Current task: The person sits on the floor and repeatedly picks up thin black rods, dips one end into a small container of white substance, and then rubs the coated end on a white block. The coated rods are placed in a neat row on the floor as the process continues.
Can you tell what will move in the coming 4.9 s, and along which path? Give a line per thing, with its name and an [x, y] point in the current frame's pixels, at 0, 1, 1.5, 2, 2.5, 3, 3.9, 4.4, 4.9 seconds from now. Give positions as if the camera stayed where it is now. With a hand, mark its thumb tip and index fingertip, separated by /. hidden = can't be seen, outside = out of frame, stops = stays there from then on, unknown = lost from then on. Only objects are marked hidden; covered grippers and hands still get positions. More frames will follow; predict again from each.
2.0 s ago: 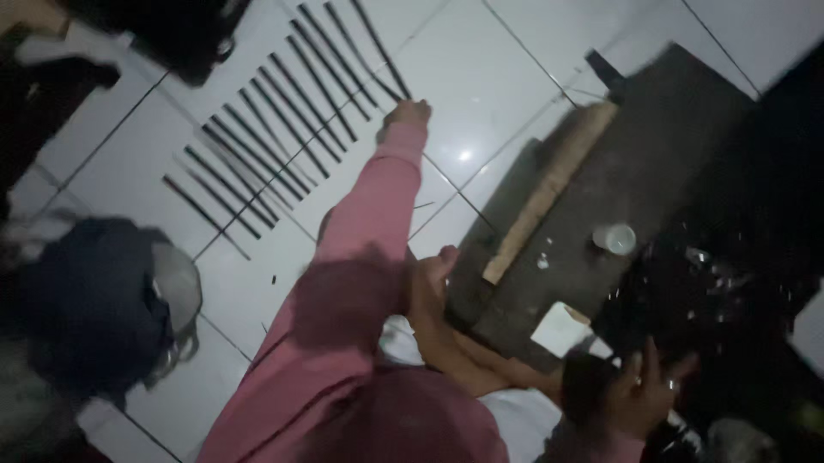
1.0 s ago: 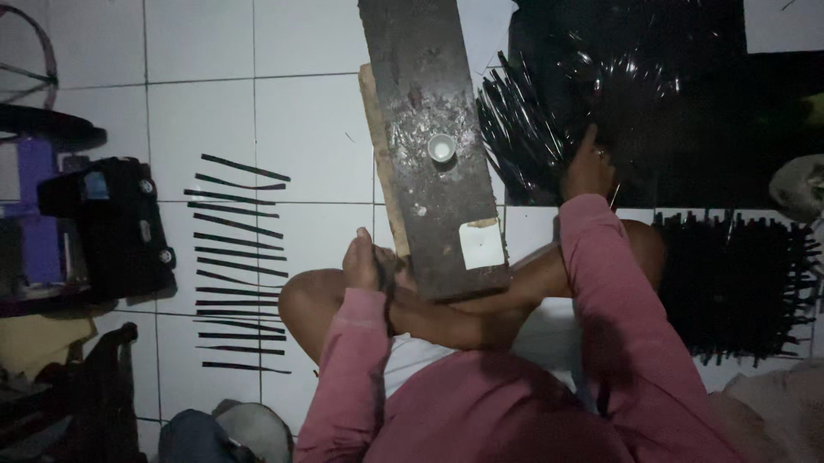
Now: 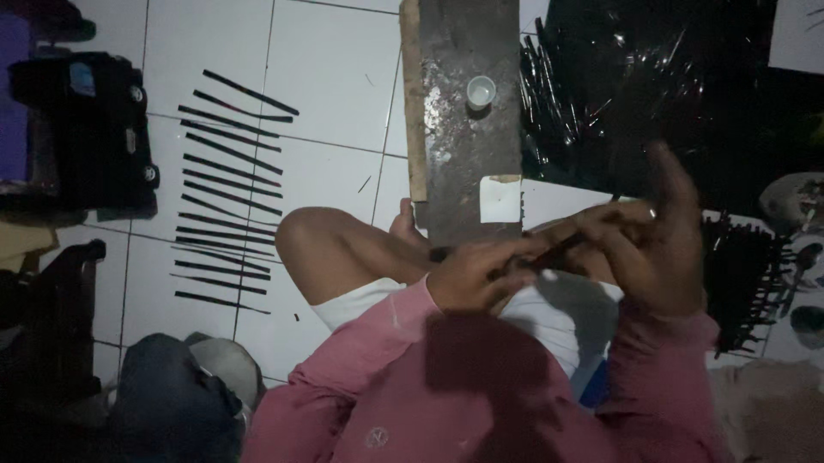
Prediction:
thin black strip: [556, 251] [472, 197] [466, 189] [475, 182] [474, 181] [474, 182] [472, 178] stops
left hand: [527, 274]/[537, 240] [449, 268]/[454, 250] [442, 260]/[447, 257] [436, 263]/[438, 259] [433, 264]/[435, 258] [427, 265]/[436, 259] [412, 254]/[436, 255] [424, 256]/[430, 254] [428, 252]/[432, 250]
right hand: [595, 224]/[657, 151] [490, 113]/[493, 95] [494, 125]/[496, 108] [531, 124]/[513, 120] [492, 180]/[485, 171] [460, 246]/[450, 224] [445, 271]/[433, 251] [466, 225]/[455, 208] [495, 184]/[487, 167]

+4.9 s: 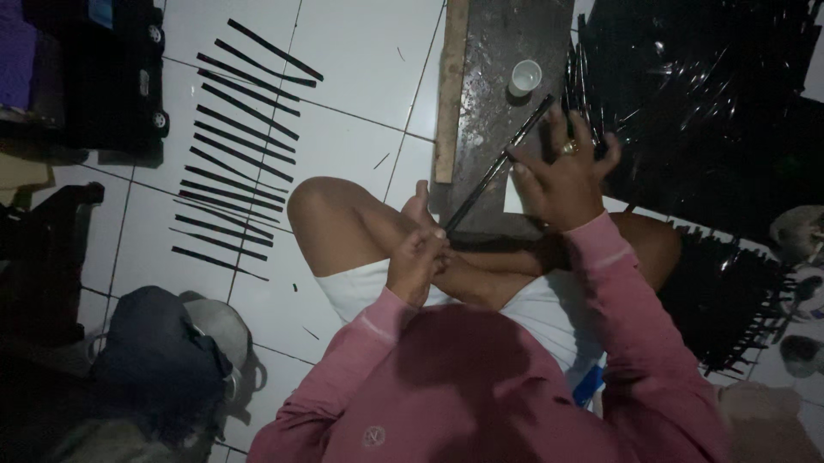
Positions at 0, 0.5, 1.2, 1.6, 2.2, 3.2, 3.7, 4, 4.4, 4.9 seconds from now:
thin black strip: [500, 162] [498, 160] [484, 156] outside [275, 30] [295, 41] stops
left hand: [439, 236]/[443, 235] [440, 230]/[443, 232] [417, 214]/[422, 197] [255, 51]/[264, 45] [311, 66]/[316, 44] [442, 153]/[446, 151] [428, 133]/[427, 162] [406, 131]/[418, 147] [450, 171]/[439, 163] [502, 239]/[501, 228]
right hand: [519, 173]/[511, 155] [559, 117]/[557, 104] [582, 111]/[583, 89] [618, 157]/[636, 133] [631, 186]/[640, 180] [583, 203]/[588, 184] [597, 162]/[638, 136] [600, 163]/[644, 134] [644, 190]/[700, 158] [591, 209]/[619, 150]

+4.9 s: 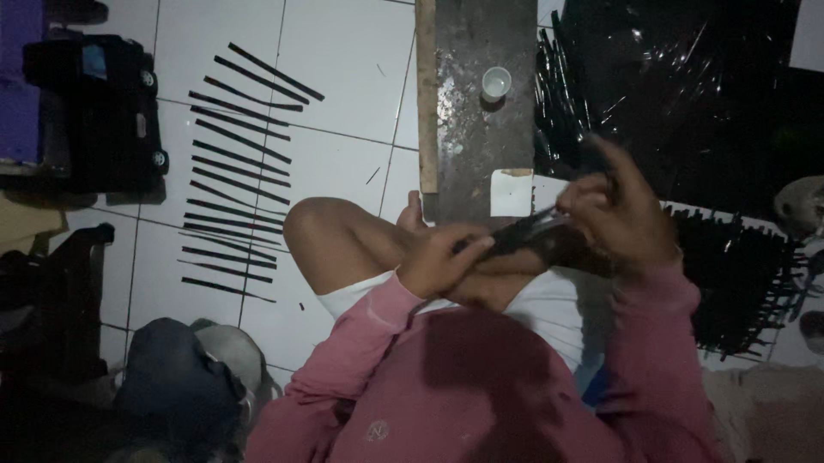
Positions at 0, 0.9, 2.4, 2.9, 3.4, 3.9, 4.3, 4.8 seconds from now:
thin black strip: [521, 228] [487, 186] [488, 180] [487, 176] [491, 170] stops
left hand: [488, 244]/[487, 233] [447, 249]/[452, 248] [444, 247]/[452, 253] [441, 246]/[447, 253] [441, 247]/[449, 252] stops
right hand: [571, 207]/[595, 145] [511, 105]/[512, 88] [517, 102]/[510, 100] [549, 109]/[530, 106] [478, 225]/[469, 202] [463, 256]/[453, 231] [457, 265]/[444, 243] [478, 212]/[470, 194]

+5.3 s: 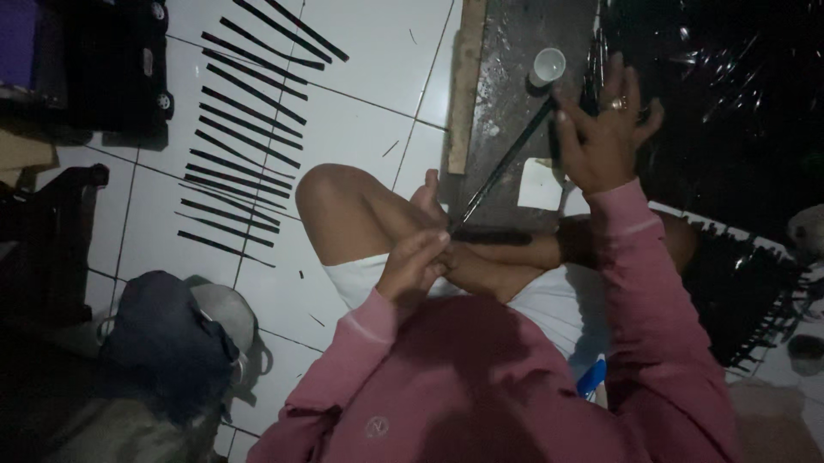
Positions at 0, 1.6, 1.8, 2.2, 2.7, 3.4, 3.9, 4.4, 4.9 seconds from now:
thin black strip: [505, 161] [315, 11] stops
thin black strip: hidden hidden hidden hidden hidden hidden [643, 238] [519, 171] [513, 172]
thin black strip: hidden hidden hidden hidden hidden hidden [690, 250] [601, 231] [601, 231]
left hand: [441, 239]/[447, 240] [373, 58]/[382, 44] [387, 98]/[393, 105] [392, 139]/[399, 155] [394, 140]/[403, 152] [536, 193]/[535, 192] [583, 267]/[599, 240] [474, 242]/[480, 238] [475, 238]/[473, 234]
right hand: [562, 121]/[555, 101] [609, 174]/[644, 144] [596, 160]/[647, 126] [598, 158]/[626, 122] [617, 154]/[654, 118] [742, 193]/outside [700, 220]/[815, 179] [570, 100]/[617, 42] [550, 93]/[555, 73]

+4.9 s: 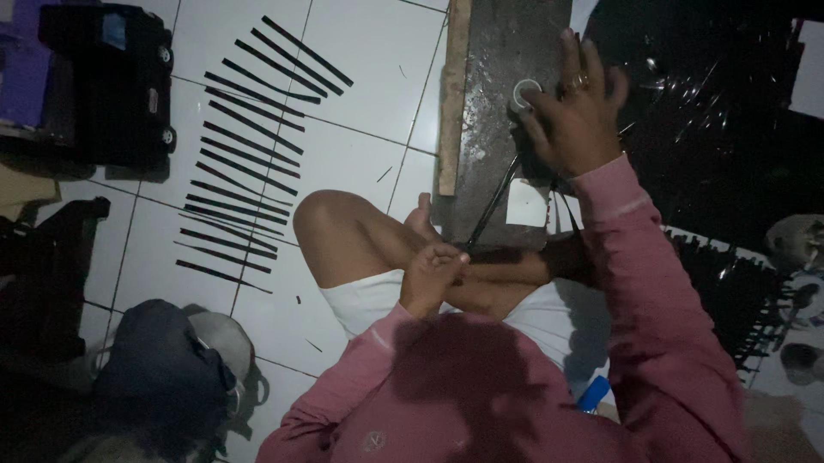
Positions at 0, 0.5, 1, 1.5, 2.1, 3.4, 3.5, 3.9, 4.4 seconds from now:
thin black strip: [498, 193] [497, 190] [504, 184] [502, 186] [507, 181] [508, 179] [508, 180] [505, 180] [500, 183]
left hand: [465, 257]/[463, 253] [465, 260]/[465, 255] [462, 259]/[456, 254] [456, 260]/[452, 255] [456, 260]/[453, 254] [457, 260]/[454, 249] [457, 259]/[455, 250] [455, 260]/[460, 252] [449, 257]/[446, 249]
right hand: [527, 119]/[531, 101] [528, 119]/[536, 103] [565, 128]/[548, 123] [538, 157]/[531, 150] [492, 245]/[483, 227] [480, 262]/[473, 249] [483, 260]/[475, 245] [480, 268]/[471, 249] [519, 184]/[513, 167]

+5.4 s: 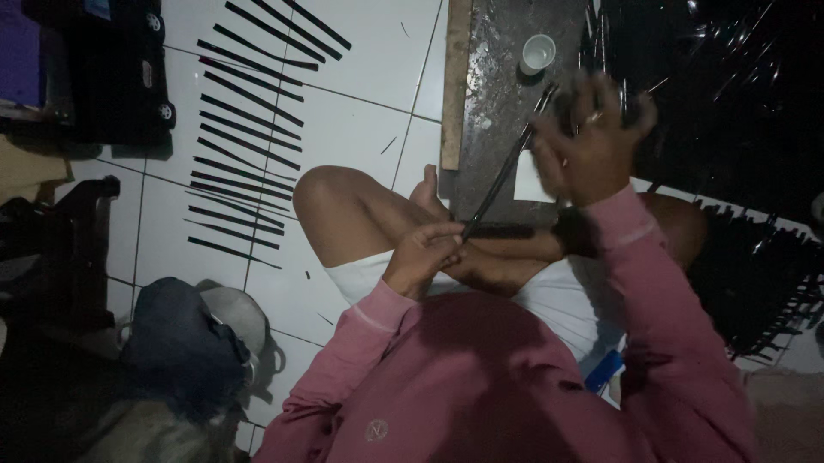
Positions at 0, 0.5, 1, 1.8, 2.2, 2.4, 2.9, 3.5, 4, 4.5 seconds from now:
thin black strip: [509, 159] [505, 166] outside outside [322, 2] stops
thin black strip: [572, 233] [572, 233] [572, 233] [572, 233] [572, 233] [558, 184] [732, 240] [673, 291] [526, 268] [492, 187]
left hand: [457, 242]/[462, 231] [451, 246]/[458, 236] [301, 57]/[300, 34] [365, 45]/[364, 50] [374, 76]/[383, 76] [375, 99]/[382, 106] [436, 133]/[435, 142] [457, 185]/[460, 178] [469, 217]/[483, 211] [465, 241]/[470, 230]
right hand: [539, 143]/[533, 121] [549, 144]/[547, 126] [639, 180]/[637, 164] [623, 210]/[633, 198] [599, 218]/[623, 181] [599, 224]/[612, 202] [646, 231]/[703, 196] [624, 191]/[693, 152] [575, 162]/[665, 112] [527, 133]/[590, 72]

